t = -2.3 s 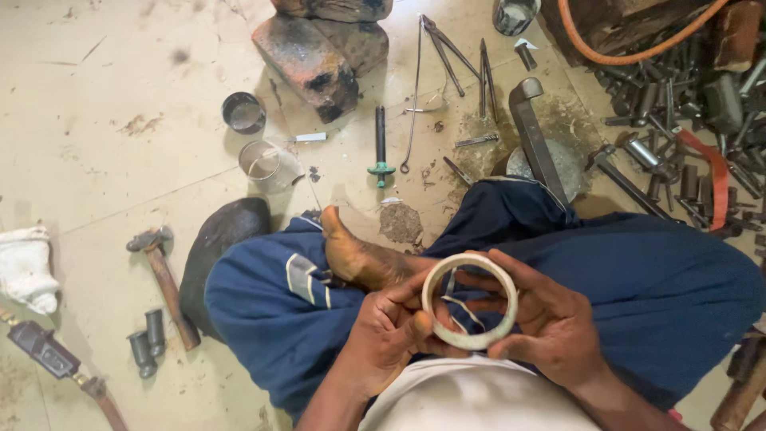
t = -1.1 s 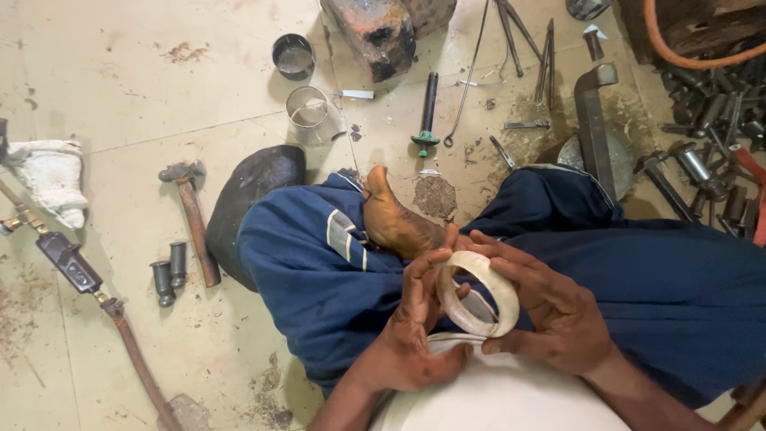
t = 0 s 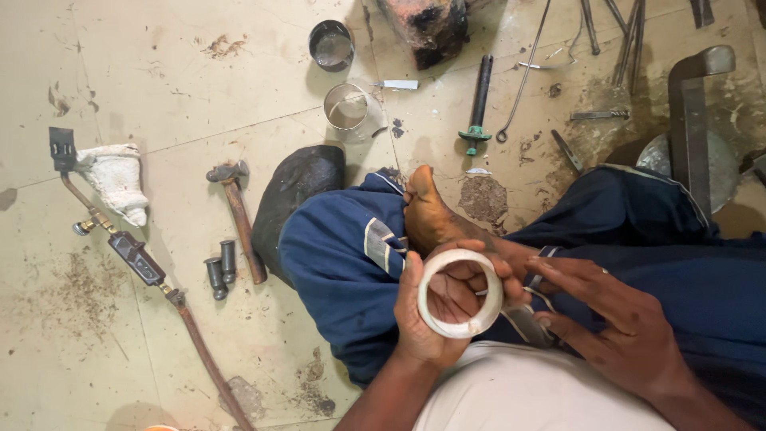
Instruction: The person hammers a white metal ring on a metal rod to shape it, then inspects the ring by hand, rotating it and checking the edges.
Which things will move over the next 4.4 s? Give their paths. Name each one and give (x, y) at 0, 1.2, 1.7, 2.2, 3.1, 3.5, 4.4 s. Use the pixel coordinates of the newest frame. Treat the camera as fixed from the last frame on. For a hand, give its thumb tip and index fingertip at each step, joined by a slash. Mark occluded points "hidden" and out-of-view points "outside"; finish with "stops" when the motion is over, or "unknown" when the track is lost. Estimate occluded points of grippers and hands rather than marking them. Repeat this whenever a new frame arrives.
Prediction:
white metal ring: (460, 293) (561, 238) (608, 250) (636, 262) (507, 299) (517, 296) (514, 317)
white metal cylinder: (352, 110) (352, 110) (371, 100) (392, 303) (470, 314) (490, 313) (480, 332)
left hand: (401, 251)/(474, 239) (463, 244)/(467, 212) (410, 101)/(333, 66) (396, 336)/(429, 216) (515, 351)/(463, 264) (532, 351)/(485, 266) (528, 371)/(484, 284)
right hand: (543, 320)/(540, 264) (597, 234)/(537, 186) (648, 246)/(595, 182) (724, 278)/(622, 192) (528, 357)/(486, 265) (548, 349)/(497, 261) (534, 383)/(500, 265)

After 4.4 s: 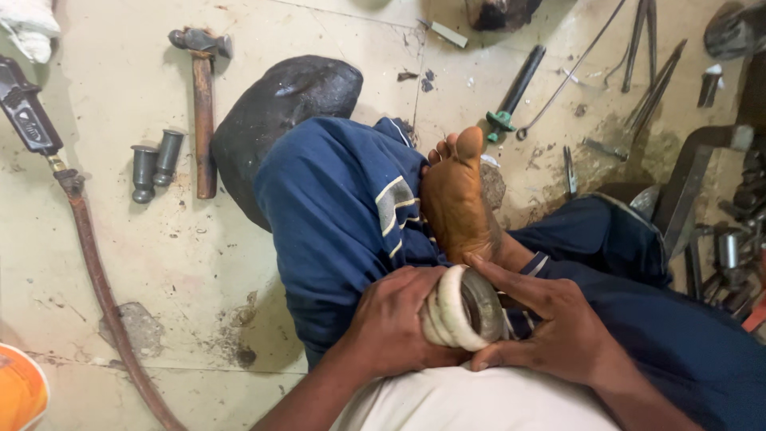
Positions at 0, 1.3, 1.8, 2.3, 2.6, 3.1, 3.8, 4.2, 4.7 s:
white metal ring: (470, 308) (451, 338) (452, 339) (452, 342) (452, 344) (437, 349) (414, 355) (430, 360) (433, 354)
white metal cylinder: (442, 315) (425, 328) (427, 328) (426, 330) (426, 330) (426, 329) (414, 341) (423, 338) (421, 333)
left hand: (467, 359)/(451, 270) (459, 373)/(437, 292) (460, 375)/(435, 291) (462, 376)/(432, 294) (461, 380)/(431, 295) (447, 378)/(430, 295) (419, 378)/(408, 299) (438, 377)/(423, 301) (441, 382)/(420, 299)
right hand: (473, 370)/(471, 257) (457, 403)/(460, 293) (456, 407)/(465, 295) (457, 411)/(469, 296) (456, 417)/(467, 300) (431, 421)/(449, 300) (398, 421)/(403, 291) (417, 424)/(417, 291) (426, 417)/(422, 293)

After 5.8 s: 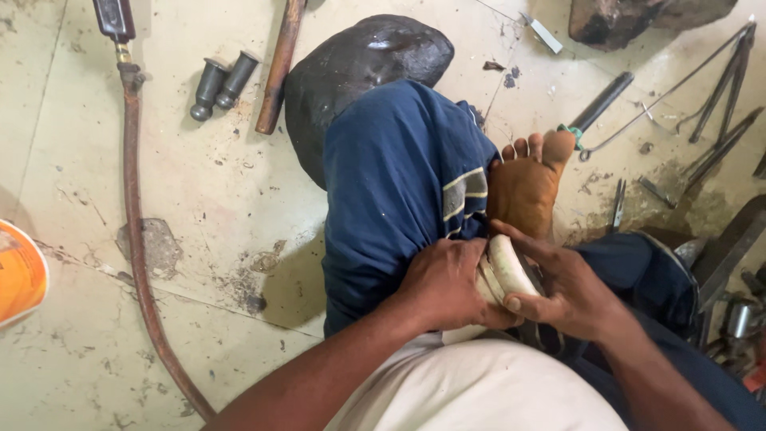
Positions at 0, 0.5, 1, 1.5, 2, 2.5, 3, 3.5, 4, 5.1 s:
white metal ring: (512, 273) (534, 288) (539, 309) (530, 315) (532, 314) (498, 297) (499, 240) (634, 240) (653, 154) (508, 155)
white metal cylinder: (487, 285) (512, 305) (516, 327) (504, 330) (500, 318) (466, 303) (466, 291) (531, 288) (541, 215) (490, 234)
left hand: (511, 321)/(486, 255) (532, 337)/(499, 273) (550, 353)/(512, 288) (532, 367)/(502, 279) (540, 347)/(500, 205) (493, 350)/(479, 207) (482, 310)/(502, 151) (628, 353)/(639, 145) (646, 268)/(646, 61) (532, 235)/(528, 148)
right hand: (511, 301)/(500, 226) (531, 304)/(531, 224) (537, 340)/(534, 254) (530, 345)/(526, 258) (529, 340)/(524, 254) (481, 336)/(492, 223) (560, 347)/(613, 173) (540, 312)/(608, 225) (531, 250)/(564, 187) (492, 262)/(499, 229)

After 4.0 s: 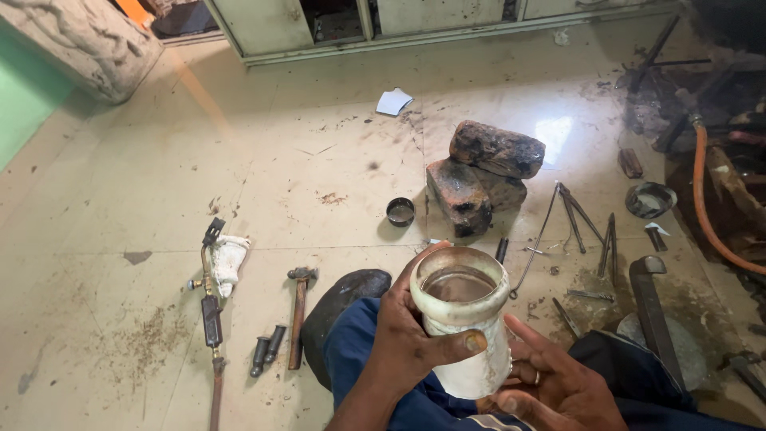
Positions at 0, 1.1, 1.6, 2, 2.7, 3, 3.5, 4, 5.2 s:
white metal ring: (460, 284) (443, 320) (450, 346) (472, 375) (461, 360) (437, 346) (439, 331) (469, 343) (534, 380)
white metal cylinder: (470, 347) (465, 383) (472, 401) (474, 396) (491, 416) (474, 409) (469, 398) (487, 402) outside
left hand: (477, 341)/(444, 247) (444, 359)/(450, 309) (472, 395)/(463, 309) (484, 423)/(479, 318) (479, 422)/(470, 326) (453, 394)/(463, 320) (436, 367)/(456, 306) (479, 376)/(481, 351) (449, 405)/(472, 356)
right hand: (507, 383)/(510, 324) (497, 413)/(497, 382) outside/(502, 386) outside/(513, 392) outside/(528, 394) outside/(514, 411) outside/(521, 416) outside/(509, 381) outside/(559, 401)

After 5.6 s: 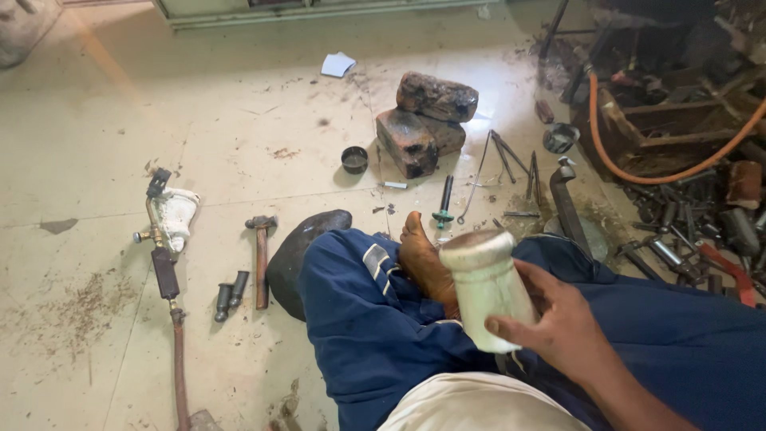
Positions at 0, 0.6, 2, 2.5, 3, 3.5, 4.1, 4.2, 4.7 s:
white metal ring: (476, 249) (422, 158) (306, 323) (346, 367) (368, 351) (374, 373) (377, 351) (366, 336) (362, 328)
white metal cylinder: (493, 305) (449, 218) (337, 350) (306, 387) (357, 364) (373, 392) (369, 385) (367, 377) (367, 370)
left hand: (284, 391)/(256, 395) (279, 402)/(255, 409) (290, 368)/(276, 317) (336, 406)/(283, 351) (388, 396)/(339, 327) (398, 425)/(367, 362) (411, 403)/(355, 343) (411, 395)/(344, 343) (389, 371)/(354, 350)
right hand: (492, 323)/(508, 265) (443, 244)/(463, 177) (367, 358)/(333, 287) (403, 350)/(359, 306) (435, 355)/(377, 291) (418, 406)/(345, 359) (406, 381)/(342, 337) (388, 371)/(335, 318) (354, 289)/(344, 299)

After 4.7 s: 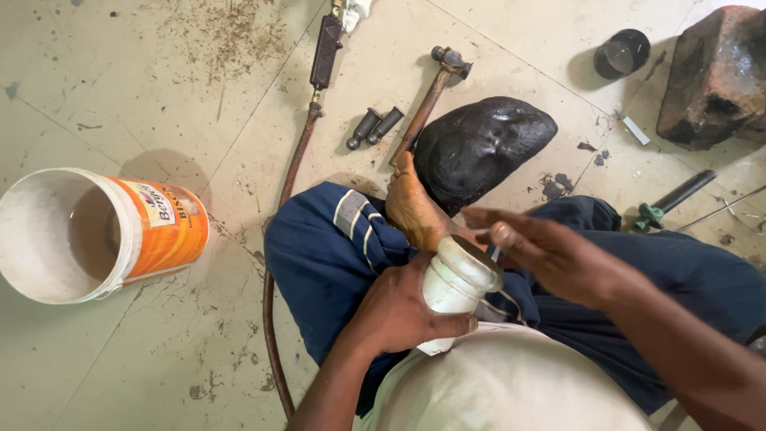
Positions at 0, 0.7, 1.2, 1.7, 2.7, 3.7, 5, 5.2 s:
white metal ring: (469, 262) (516, 261) (548, 276) (494, 285) (442, 287) (459, 302) (480, 311) (480, 313)
white metal cylinder: (446, 300) (450, 319) (426, 302) (436, 306) (426, 289) (457, 305) (475, 314) (474, 315)
left hand: (470, 328)/(444, 267) (467, 356)/(444, 276) (437, 333)/(424, 252) (448, 354)/(439, 257) (450, 324)/(428, 249) (481, 337)/(440, 256) (496, 345)/(466, 266) (497, 343)/(466, 266)
right hand: (498, 231)/(470, 214) (508, 299)/(492, 234) (556, 319)/(525, 241) (509, 343)/(472, 258) (472, 310)/(432, 257) (485, 350)/(468, 253) (503, 359)/(490, 272) (503, 362)/(484, 277)

